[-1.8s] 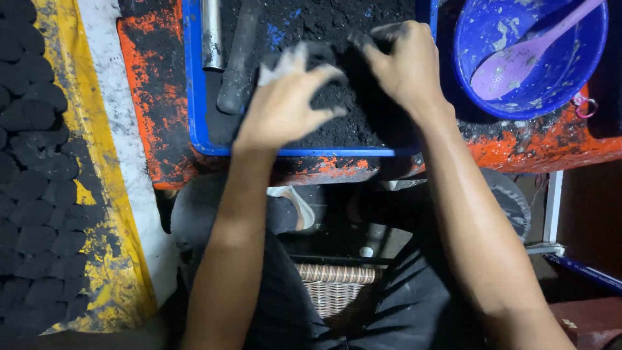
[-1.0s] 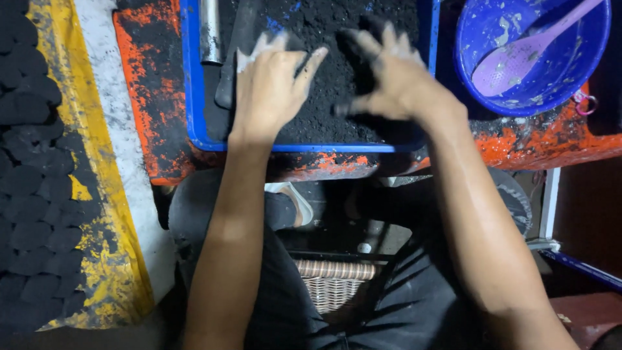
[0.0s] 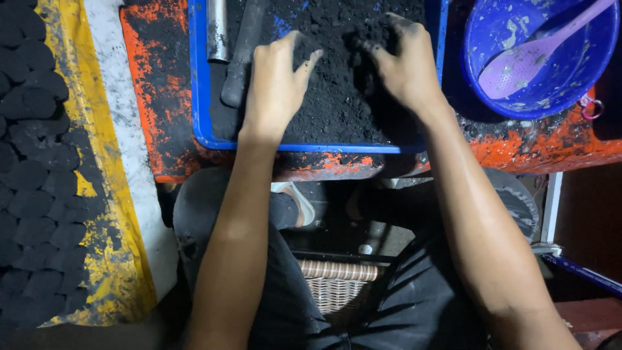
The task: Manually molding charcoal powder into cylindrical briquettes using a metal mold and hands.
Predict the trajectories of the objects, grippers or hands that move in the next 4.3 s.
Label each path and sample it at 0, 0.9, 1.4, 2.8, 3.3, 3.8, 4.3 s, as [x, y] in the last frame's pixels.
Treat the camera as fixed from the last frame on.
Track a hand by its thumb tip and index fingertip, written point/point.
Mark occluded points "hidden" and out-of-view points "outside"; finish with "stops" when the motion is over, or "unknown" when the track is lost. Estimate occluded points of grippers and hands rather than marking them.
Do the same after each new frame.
left hand: [321, 51]/[303, 45] [324, 64]/[328, 38] [318, 20]/[308, 48] [340, 66]/[333, 41] [321, 39]/[309, 74] [327, 45]/[305, 23] [328, 46]/[302, 23]
right hand: [363, 41]/[361, 28] [374, 36]/[371, 16] [365, 71]/[366, 47] [368, 68]/[356, 57] [359, 114]/[344, 103] [354, 118]/[357, 113] [351, 103]/[350, 92]

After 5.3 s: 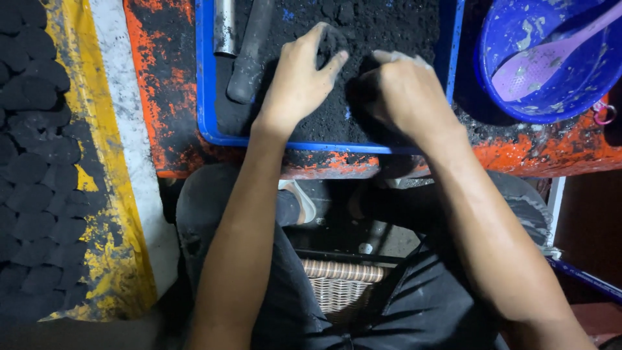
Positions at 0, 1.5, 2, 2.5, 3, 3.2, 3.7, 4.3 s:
left hand: [344, 51]/[336, 39] [342, 48]/[328, 20] [347, 55]/[335, 44] [348, 90]/[343, 37] [348, 48]/[329, 57] [350, 36]/[329, 70] [348, 44]/[332, 57] [348, 56]/[342, 30]
right hand: [378, 106]/[373, 96] [382, 40]/[384, 35] [379, 31]/[392, 52] [369, 87]/[366, 31] [396, 50]/[405, 57] [398, 49]/[414, 63] [391, 36]/[407, 58] [370, 61]/[365, 30]

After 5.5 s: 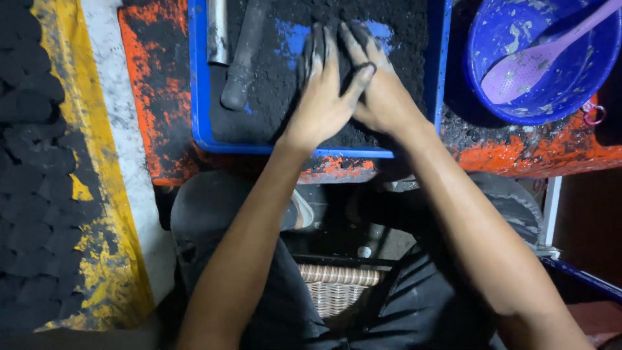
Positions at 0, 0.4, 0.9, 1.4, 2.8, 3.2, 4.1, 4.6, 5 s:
left hand: [368, 69]/[329, 27] [319, 38]/[309, 25] [337, 46]/[317, 11] [338, 98]/[353, 52] [338, 53]/[317, 19] [343, 53]/[316, 10] [317, 34]/[303, 6] [332, 41]/[323, 16] [299, 17]/[295, 13]
right hand: [339, 87]/[343, 29] [377, 40]/[368, 29] [353, 41]/[363, 24] [376, 23]/[380, 27] [354, 54]/[364, 11] [346, 55]/outside [344, 117]/[338, 63] [344, 94]/[340, 34] [356, 29]/[361, 37]

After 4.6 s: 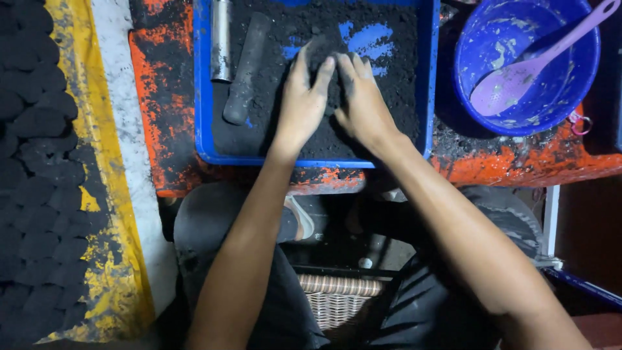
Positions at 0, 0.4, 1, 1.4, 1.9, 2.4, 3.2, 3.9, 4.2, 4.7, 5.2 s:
black charcoal powder: [335, 86] [338, 79] [343, 80] [343, 82] [339, 82] [343, 82] [349, 83] [333, 84] [336, 84] [341, 73] [343, 84]
left hand: [329, 61]/[320, 39] [297, 41]/[295, 36] [313, 45]/[319, 48] [318, 47]/[318, 64] [318, 52]/[309, 37] [318, 52]/[299, 25] [351, 94]/[340, 82] [327, 66]/[310, 44] [328, 65]/[314, 45] [352, 138]/[359, 92] [336, 70]/[320, 71]
right hand: [342, 109]/[336, 54] [351, 50]/[356, 57] [370, 17]/[373, 46] [371, 23]/[376, 45] [323, 132]/[331, 35] [358, 42]/[359, 56] [360, 36]/[361, 46] [331, 129]/[321, 63] [354, 75]/[343, 43] [364, 47]/[366, 23] [382, 50]/[376, 47]

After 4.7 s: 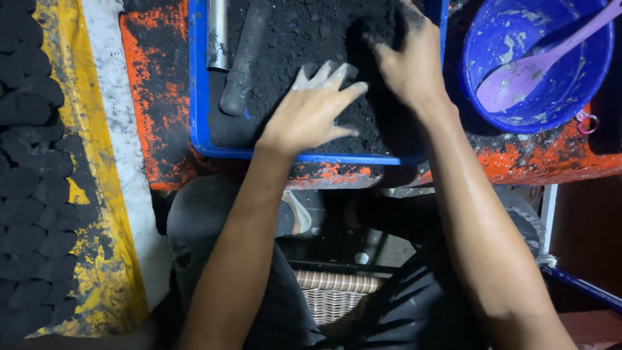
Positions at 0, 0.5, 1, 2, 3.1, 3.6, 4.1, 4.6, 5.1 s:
left hand: [355, 132]/[363, 84] [341, 60]/[323, 61] [351, 76]/[311, 24] [329, 44]/[327, 33] [358, 67]/[322, 29] [314, 35]/[280, 42] [332, 44]/[307, 28] [336, 52]/[301, 15] [324, 37]/[300, 28]
right hand: [371, 36]/[373, 10] [390, 40]/[383, 36] [360, 68]/[366, 23] [356, 37]/[363, 24] [329, 92]/[341, 33] [348, 35]/[358, 38] [357, 38]/[368, 8] [351, 136]/[369, 26] [343, 52]/[347, 33]

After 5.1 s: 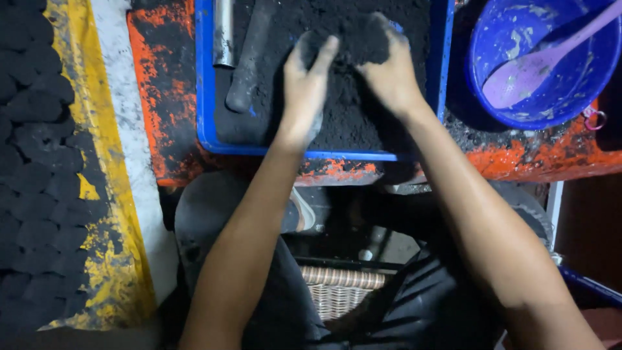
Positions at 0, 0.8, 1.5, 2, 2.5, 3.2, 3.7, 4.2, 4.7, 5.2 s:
black charcoal powder: [346, 63] [351, 74] [353, 73] [355, 77] [346, 73] stops
left hand: [333, 40]/[309, 31] [320, 40]/[292, 43] [336, 47]/[335, 46] [346, 49]/[331, 59] [361, 74]/[320, 38] [319, 38]/[317, 84] [337, 48]/[336, 53] [339, 42]/[318, 86] [333, 44]/[321, 81] [307, 39]/[303, 20]
right hand: [352, 55]/[355, 36] [374, 31]/[383, 5] [374, 38]/[380, 45] [363, 53]/[370, 39] [330, 127]/[353, 41] [377, 41]/[369, 54] [360, 38]/[354, 29] [371, 23]/[399, 59] [366, 35]/[384, 59] [384, 27]/[388, 26]

